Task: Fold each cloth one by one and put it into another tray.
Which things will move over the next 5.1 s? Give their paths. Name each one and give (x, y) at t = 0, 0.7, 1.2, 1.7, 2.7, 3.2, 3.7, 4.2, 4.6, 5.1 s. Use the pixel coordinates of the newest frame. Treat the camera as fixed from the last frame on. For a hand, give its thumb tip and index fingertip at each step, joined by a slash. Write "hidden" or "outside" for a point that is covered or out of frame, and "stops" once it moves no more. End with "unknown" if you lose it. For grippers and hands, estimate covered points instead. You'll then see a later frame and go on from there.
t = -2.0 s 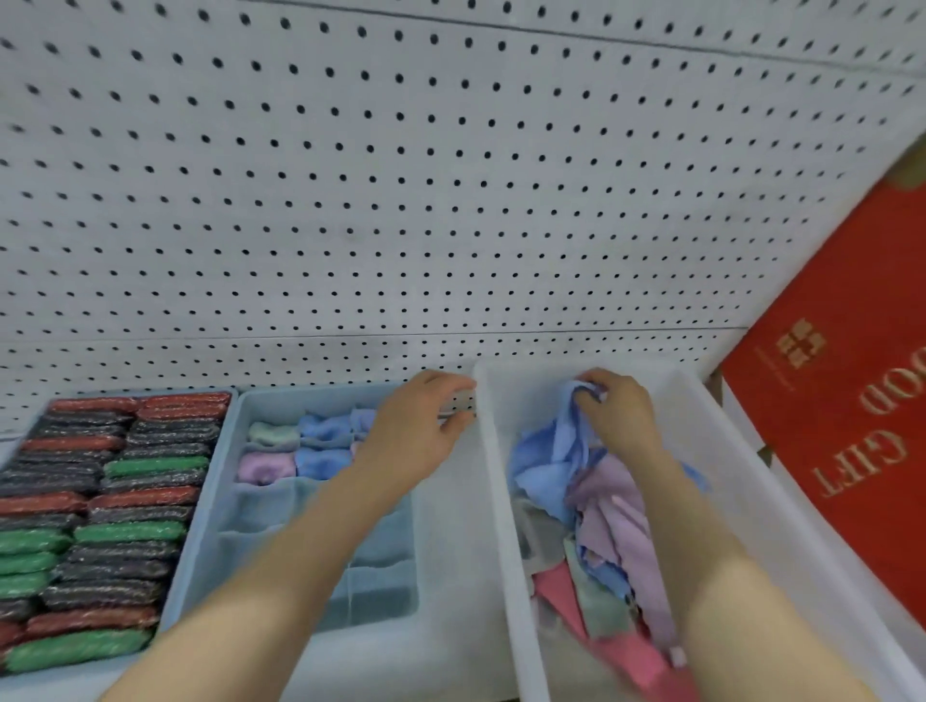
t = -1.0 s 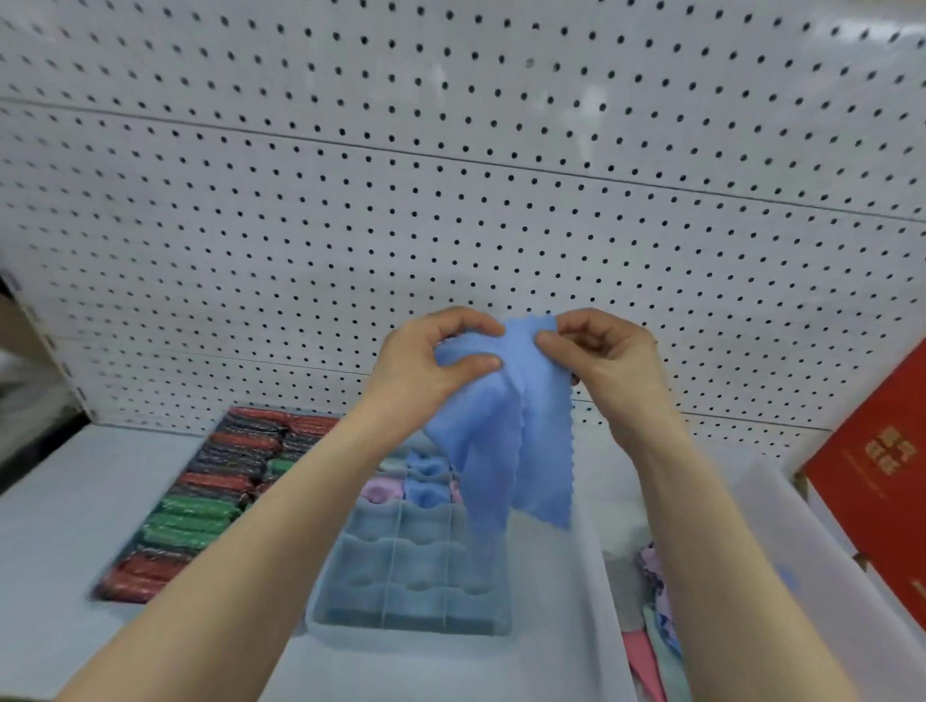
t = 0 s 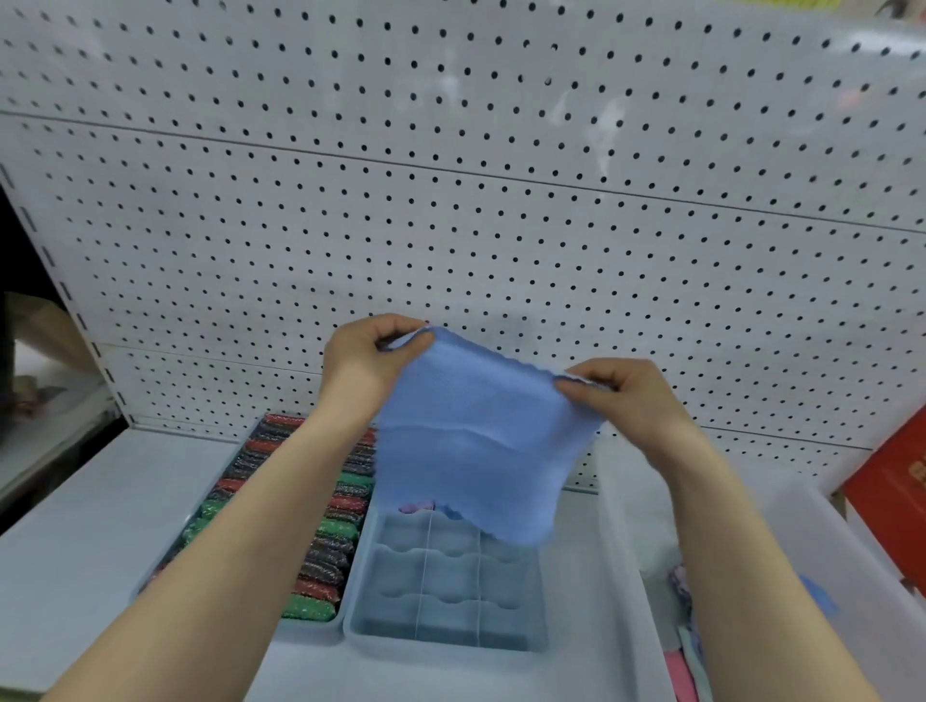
blue cloth: (477, 434) (484, 432) (491, 487) (487, 450) (495, 442) (498, 448) (485, 428) (474, 395) (496, 468) (514, 432)
left hand: (429, 332)/(431, 328) (479, 406)/(477, 377) (416, 369)/(431, 371) (479, 369)/(479, 354) (448, 367)/(452, 351) (451, 359)/(453, 362) (511, 344)/(522, 336) (474, 325)/(481, 306) (468, 427)/(471, 418) (482, 404)/(494, 377)
right hand: (559, 385)/(566, 396) (524, 343)/(523, 346) (503, 441)/(494, 453) (487, 384)/(501, 350) (530, 373)/(536, 376) (535, 370)/(547, 380) (512, 328)/(502, 353) (487, 414)/(475, 407) (498, 423)/(491, 412) (541, 393)/(515, 396)

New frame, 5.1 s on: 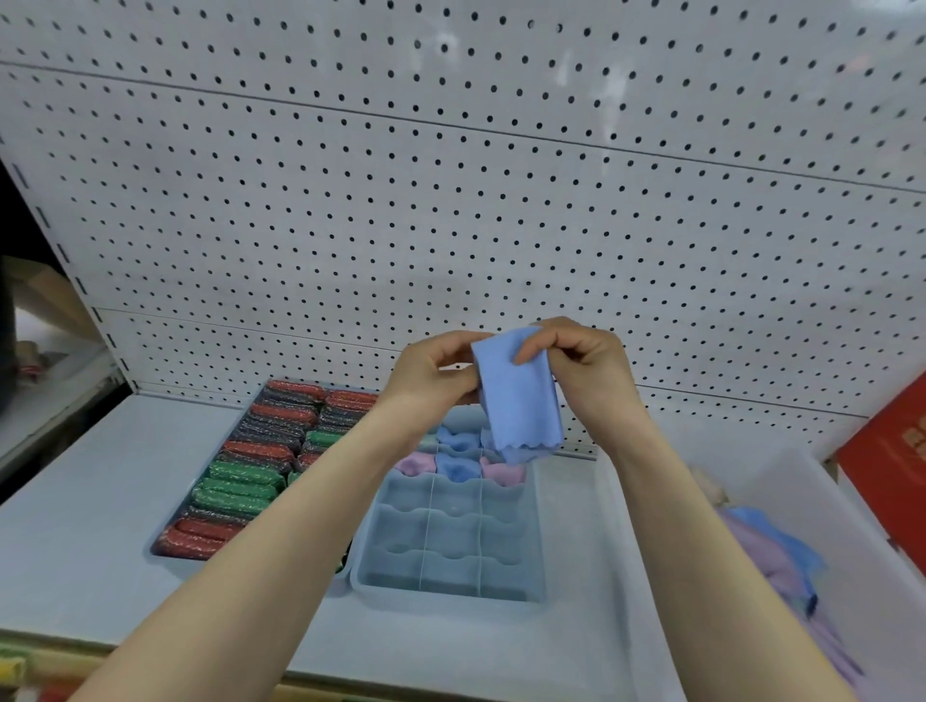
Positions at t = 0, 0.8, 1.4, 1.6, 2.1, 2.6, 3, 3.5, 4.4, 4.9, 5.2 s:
blue cloth: (518, 392) (479, 370) (459, 379) (460, 383) (429, 451) (395, 469) (400, 487) (402, 490) (424, 498) stops
lilac cloth: (781, 579) (781, 579) (781, 579) (781, 579) (781, 579) (781, 579) (781, 579) (781, 579) (758, 619) (727, 479) (676, 413)
left hand: (486, 366)/(499, 338) (479, 367)/(464, 352) (456, 397)/(459, 366) (458, 401)/(456, 373) (407, 437)/(419, 430) (391, 471)/(393, 450) (374, 494)/(375, 462) (374, 495)/(375, 462) (527, 479)/(530, 470) (736, 451)/(716, 433) (711, 335)/(706, 343)
right hand: (544, 355)/(520, 356) (508, 369)/(494, 351) (481, 392)/(492, 373) (480, 401)/(494, 367) (453, 451)/(443, 432) (412, 485)/(405, 476) (421, 499)/(420, 484) (424, 489)/(417, 479) (709, 539)/(725, 543) (754, 395)/(758, 417) (743, 374)/(722, 354)

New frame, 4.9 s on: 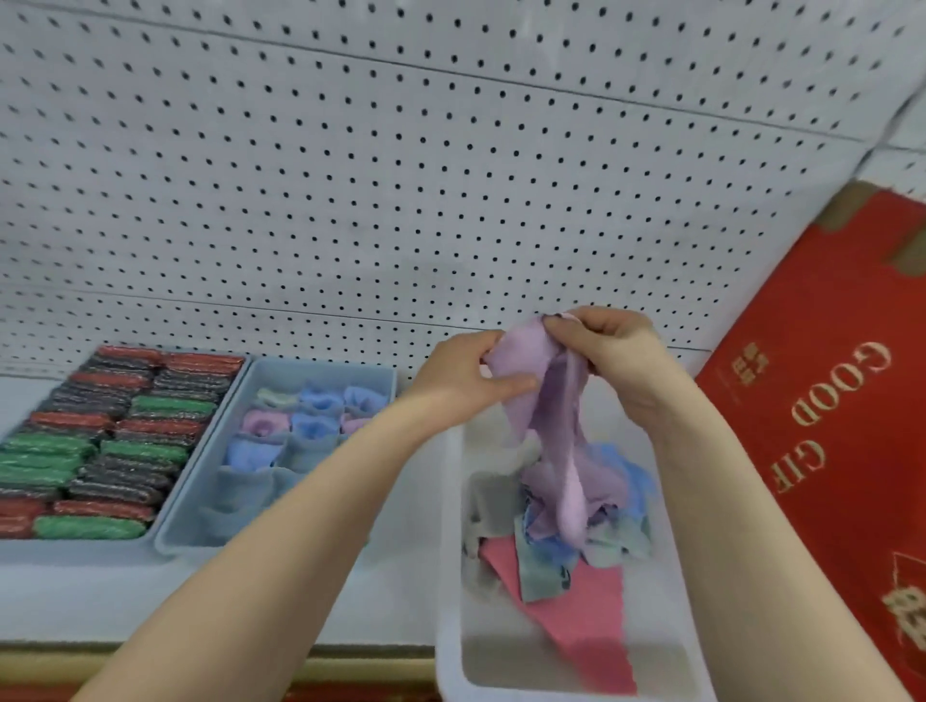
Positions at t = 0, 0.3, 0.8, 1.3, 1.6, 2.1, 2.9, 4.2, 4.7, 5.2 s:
lilac cloth: (550, 412) (480, 347) (432, 329) (350, 342) (309, 391) (327, 395) (336, 375) (362, 418) (334, 342) (329, 350)
left hand: (534, 381)/(520, 365) (476, 258)/(469, 267) (304, 279)/(291, 287) (300, 259)/(294, 263) (313, 246)/(309, 241) (290, 308)/(285, 297) (252, 268)/(251, 270) (308, 370)/(303, 365) (265, 314)/(271, 298) (250, 286)/(278, 271)
right hand: (550, 325)/(550, 345) (503, 297)/(495, 279) (491, 193)/(488, 236) (350, 261)/(386, 307) (296, 287)/(287, 310) (306, 300)/(285, 305) (366, 279)/(371, 283) (328, 347)/(337, 357) (355, 329)/(306, 331) (342, 289)/(300, 277)

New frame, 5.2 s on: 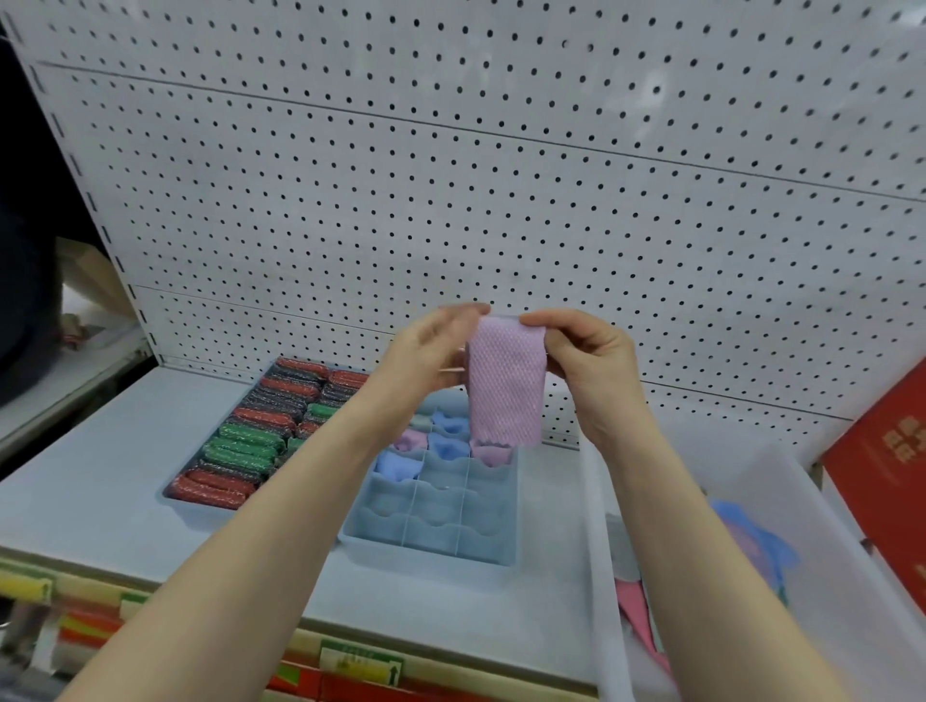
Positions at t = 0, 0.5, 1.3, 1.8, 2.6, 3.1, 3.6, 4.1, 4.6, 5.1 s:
lilac cloth: (506, 382) (484, 367) (477, 356) (469, 373) (426, 439) (439, 460) (430, 469) (445, 472) stops
lilac cloth: (747, 544) (747, 544) (747, 544) (747, 544) (747, 544) (747, 544) (747, 544) (747, 544) (687, 522) (633, 425)
left hand: (474, 325)/(491, 315) (477, 370)/(478, 361) (462, 376)/(454, 331) (470, 392)/(463, 351) (415, 439)/(422, 427) (398, 469)/(417, 444) (402, 471)/(420, 451) (457, 452)/(467, 441) (641, 463)/(637, 412) (622, 368)/(622, 360)
right hand: (540, 333)/(524, 322) (505, 365)/(513, 331) (496, 379)/(498, 388) (494, 377)/(500, 397) (454, 421)/(439, 432) (463, 472)/(458, 463) (448, 471)/(442, 468) (585, 447)/(578, 445) (693, 455)/(694, 480) (682, 370)/(678, 376)

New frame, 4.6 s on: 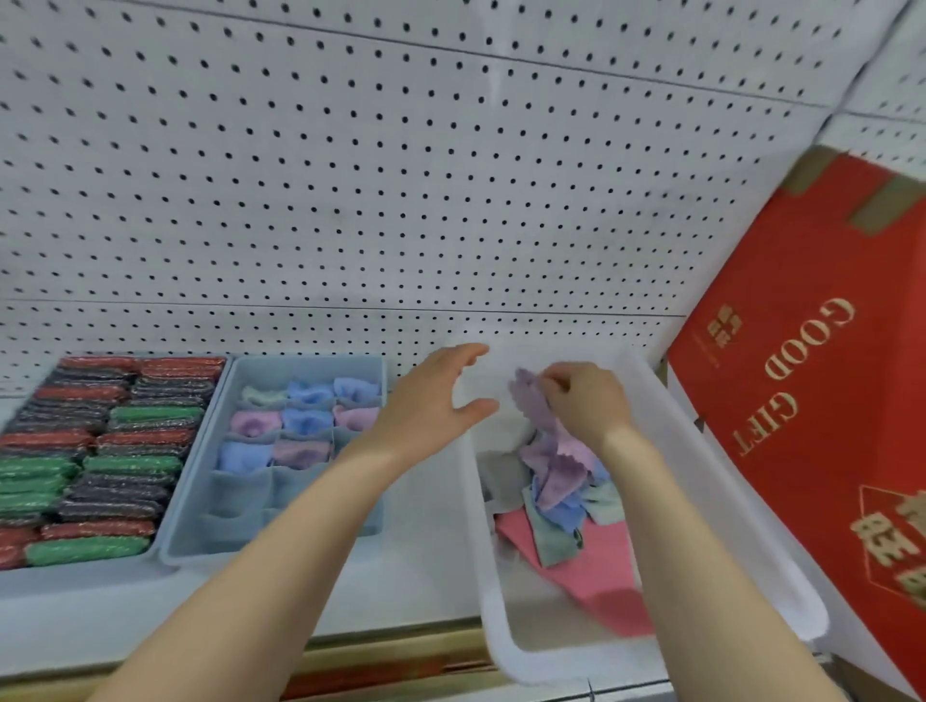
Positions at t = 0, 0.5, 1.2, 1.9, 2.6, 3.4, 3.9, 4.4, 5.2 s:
lilac cloth: (554, 441) (484, 364) (368, 282) (354, 369) (336, 335) (316, 341) (331, 309) (364, 387) (338, 334)
left hand: (494, 401)/(486, 348) (452, 307)/(447, 298) (349, 155)/(346, 159) (329, 250)/(302, 250) (278, 270)/(283, 250) (336, 254)/(338, 219) (270, 193)/(292, 174) (330, 344)/(330, 330) (266, 260)/(287, 242)
right hand: (546, 380)/(549, 404) (510, 300)/(505, 307) (369, 141)/(372, 128) (339, 261)/(338, 209) (370, 239)/(364, 241) (329, 213)/(323, 239) (345, 301)/(321, 312) (358, 335)/(343, 323) (344, 293)/(336, 289)

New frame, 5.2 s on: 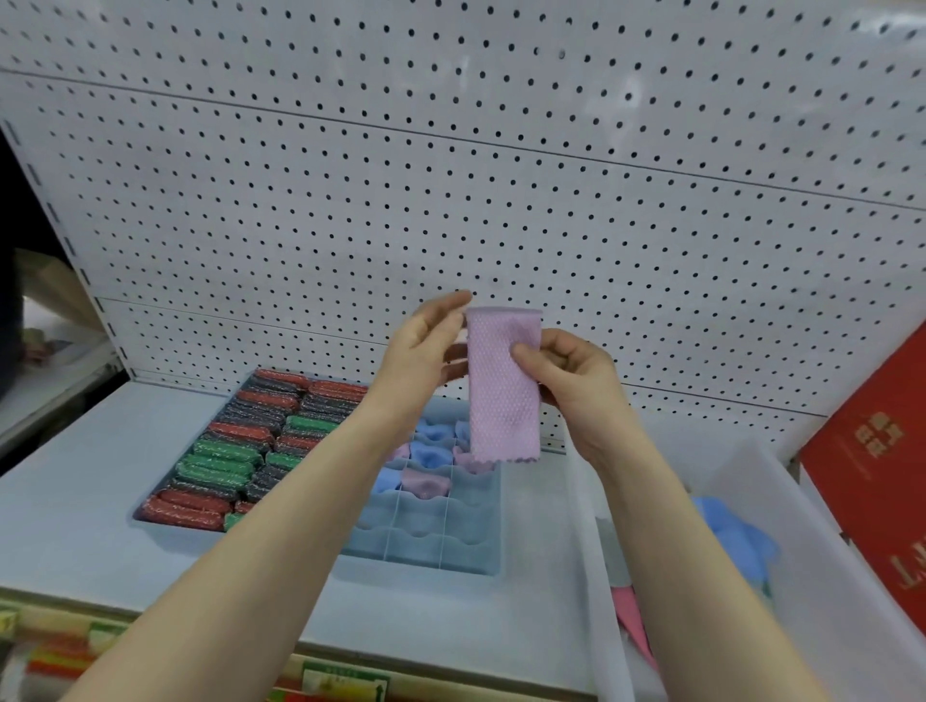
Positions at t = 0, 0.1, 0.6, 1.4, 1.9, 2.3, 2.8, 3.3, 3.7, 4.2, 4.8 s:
lilac cloth: (503, 384) (509, 368) (489, 374) (482, 430) (444, 450) (432, 466) (461, 483) (456, 484) (473, 487) stops
blue cloth: (738, 540) (738, 540) (738, 540) (738, 540) (738, 540) (738, 540) (738, 540) (738, 540) (738, 540) (766, 451) (711, 389)
left hand: (464, 318)/(483, 306) (489, 356)/(492, 346) (460, 346)/(466, 344) (483, 392)/(486, 416) (416, 442)/(432, 429) (423, 468)/(430, 442) (422, 488)/(433, 473) (419, 486)/(432, 472) (453, 472)/(463, 468) (667, 488)/(650, 427) (597, 339)/(579, 355)
right hand: (517, 351)/(511, 346) (523, 336)/(521, 332) (517, 374)/(497, 353) (521, 408)/(488, 410) (464, 450)/(449, 432) (442, 466)/(439, 473) (481, 495)/(475, 474) (459, 471)/(456, 451) (613, 465)/(595, 457) (688, 451)/(680, 464) (624, 342)/(621, 348)

